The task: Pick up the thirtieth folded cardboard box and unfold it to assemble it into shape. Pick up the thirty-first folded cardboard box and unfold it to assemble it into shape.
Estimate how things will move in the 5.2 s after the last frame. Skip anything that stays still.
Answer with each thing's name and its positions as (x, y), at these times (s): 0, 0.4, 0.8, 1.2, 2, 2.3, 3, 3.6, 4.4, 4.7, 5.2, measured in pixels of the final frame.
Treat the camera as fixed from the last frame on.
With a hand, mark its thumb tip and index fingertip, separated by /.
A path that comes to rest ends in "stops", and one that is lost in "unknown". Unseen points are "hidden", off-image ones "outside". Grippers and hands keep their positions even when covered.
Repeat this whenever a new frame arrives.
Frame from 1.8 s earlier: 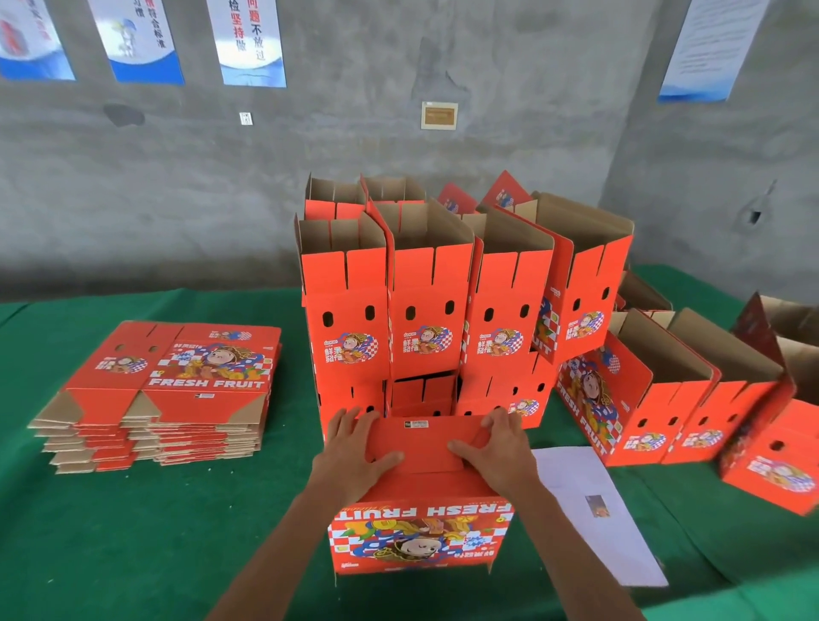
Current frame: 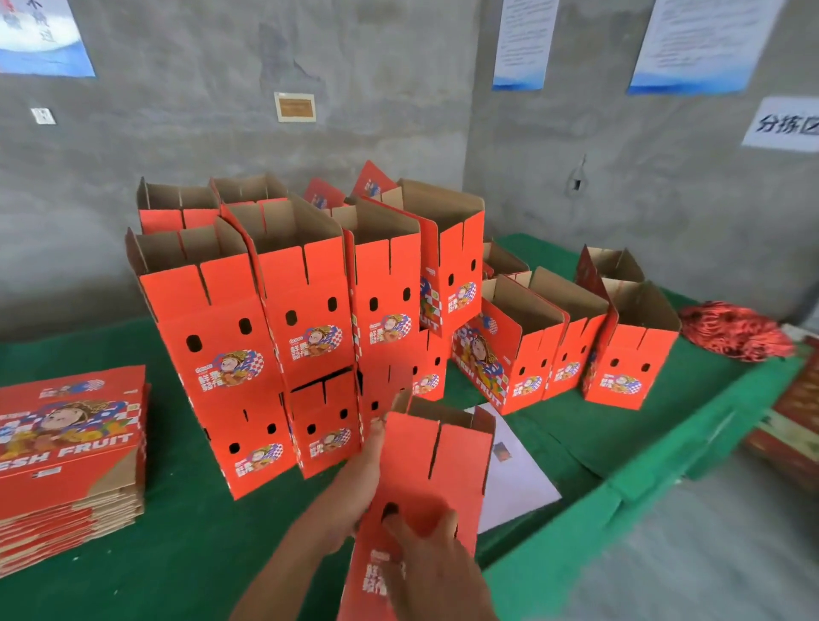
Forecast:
red cardboard fruit box: (422, 506) (490, 455) (536, 439) (583, 446) (662, 386) (650, 360) (628, 333) (628, 343) stops
red cardboard fruit box: (633, 343) (633, 343) (633, 343) (633, 343) (633, 343) (702, 231) (635, 253) (615, 267) stops
red cardboard fruit box: (608, 269) (608, 269) (608, 269) (608, 269) (608, 269) (614, 247) (599, 236) (591, 241) stops
right hand: (385, 523)/(378, 475) (425, 597)/(432, 517) (477, 559)/(488, 501) (535, 549)/(545, 508) (638, 437)/(646, 423) (632, 404)/(639, 389) (623, 373)/(629, 354) (648, 339)/(653, 343) (339, 406)/(342, 393) (170, 447)/(186, 440) (112, 466)/(131, 455)

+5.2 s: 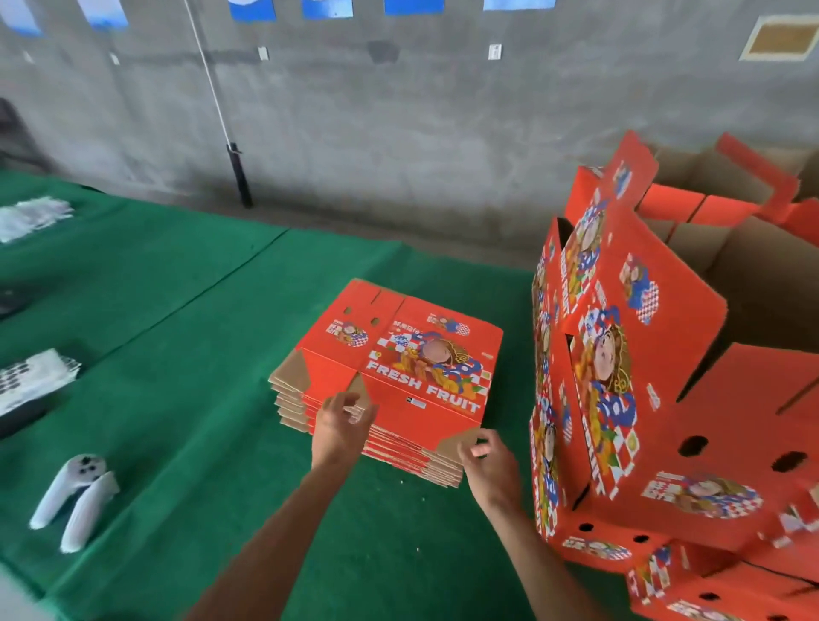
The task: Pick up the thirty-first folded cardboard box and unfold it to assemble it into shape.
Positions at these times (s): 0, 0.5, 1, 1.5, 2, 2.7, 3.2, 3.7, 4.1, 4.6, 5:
red cardboard fruit box: (397, 365) (390, 359) (404, 344) (398, 358) (404, 525) outside outside outside outside outside outside
left hand: (375, 407)/(360, 400) (346, 379)/(316, 366) (306, 340)/(299, 341) (273, 298)/(265, 317) (216, 459)/(212, 468) (599, 556)/(599, 515) outside outside outside/(693, 604) outside outside
right hand: (457, 442)/(471, 436) (442, 429)/(458, 434) (445, 402)/(452, 370) (502, 356)/(528, 326) (685, 544)/(651, 501) outside outside outside outside outside outside

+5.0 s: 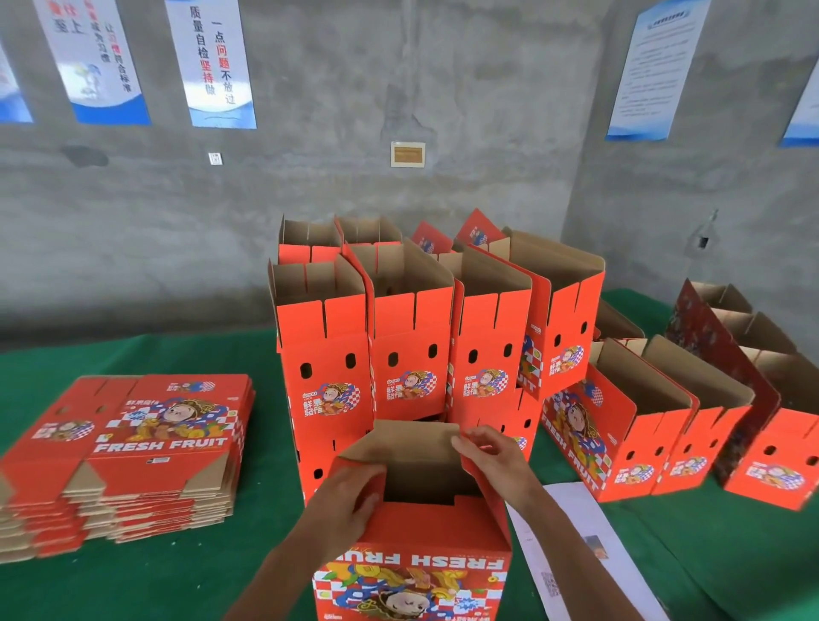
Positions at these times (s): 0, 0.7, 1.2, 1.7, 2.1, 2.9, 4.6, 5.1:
red cardboard fruit box: (416, 531) (417, 537) (415, 558) (416, 572) (419, 567) (395, 563) (665, 595) (734, 521)
left hand: (376, 491)/(386, 467) (384, 493)/(385, 455) (372, 492)/(374, 446) (394, 510)/(381, 470) (393, 504)/(378, 457) (354, 490)/(345, 473) (607, 553)/(626, 580) (668, 482)/(678, 508)
right hand: (454, 438)/(453, 441) (454, 445)/(468, 438) (455, 499)/(446, 474) (443, 519)/(438, 475) (434, 519)/(448, 477) (479, 522)/(475, 566) outside (641, 568)/(670, 539)

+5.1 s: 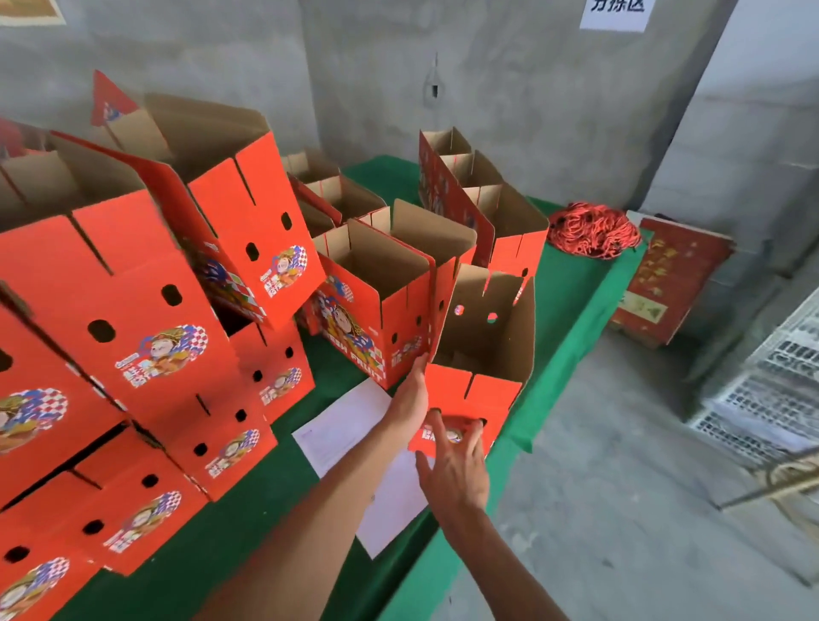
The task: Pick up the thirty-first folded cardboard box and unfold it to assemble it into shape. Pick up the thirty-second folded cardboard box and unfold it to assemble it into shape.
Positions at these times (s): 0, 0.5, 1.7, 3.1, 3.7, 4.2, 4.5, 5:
red cardboard fruit box: (476, 365) (498, 297) hidden hidden hidden hidden hidden (429, 389)
left hand: (421, 357)/(437, 374) (442, 302)/(447, 313) outside outside unknown
right hand: (419, 448)/(435, 407) (454, 376)/(465, 342) (68, 617)/(96, 548) outside outside outside outside (26, 583)/(38, 605)

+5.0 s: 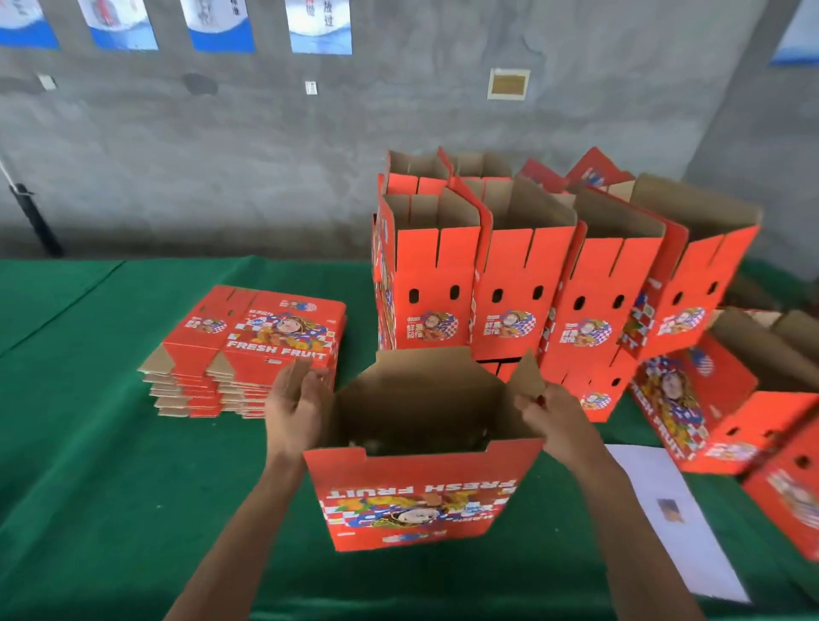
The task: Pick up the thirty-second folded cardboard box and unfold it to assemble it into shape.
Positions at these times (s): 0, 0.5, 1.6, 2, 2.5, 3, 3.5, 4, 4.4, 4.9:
red cardboard fruit box: (420, 455) (468, 467) (466, 461) (467, 462) (480, 460) (476, 464) (477, 472) (474, 475) (471, 480) (465, 494)
left hand: (315, 380)/(324, 374) (381, 391)/(401, 376) (413, 422)/(402, 369) (436, 409)/(444, 373) (439, 414)/(423, 344) (442, 412)/(442, 418) (466, 419)/(441, 377) (450, 402)/(439, 378) (436, 398)/(420, 380) (429, 411)/(410, 396)
right hand: (519, 403)/(526, 416) (577, 418)/(580, 423) (577, 425)/(568, 424) (532, 423)/(541, 379) (520, 428)/(534, 389) (518, 430)/(538, 378) (509, 433)/(527, 422) (500, 437)/(522, 403) (572, 426)/(541, 473) (543, 487)/(528, 530)

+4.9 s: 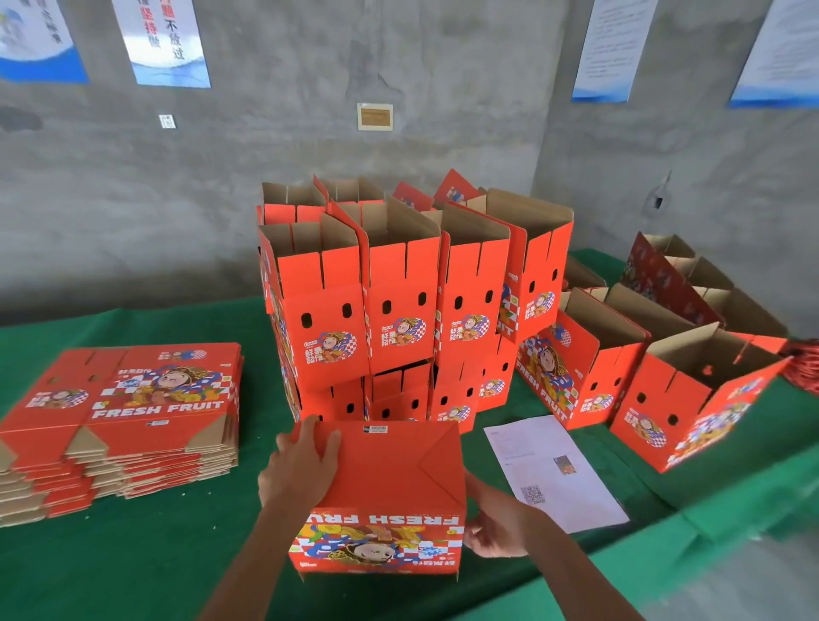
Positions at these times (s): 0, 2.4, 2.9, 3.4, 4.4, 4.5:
red cardboard fruit box: (381, 497) (625, 247) (612, 242) (611, 240) hidden hidden
left hand: (336, 427)/(315, 419) (634, 269)/(595, 253) (620, 261)/(585, 246) (619, 279)/(585, 257) (296, 348)/(289, 353) (244, 360)/(240, 366)

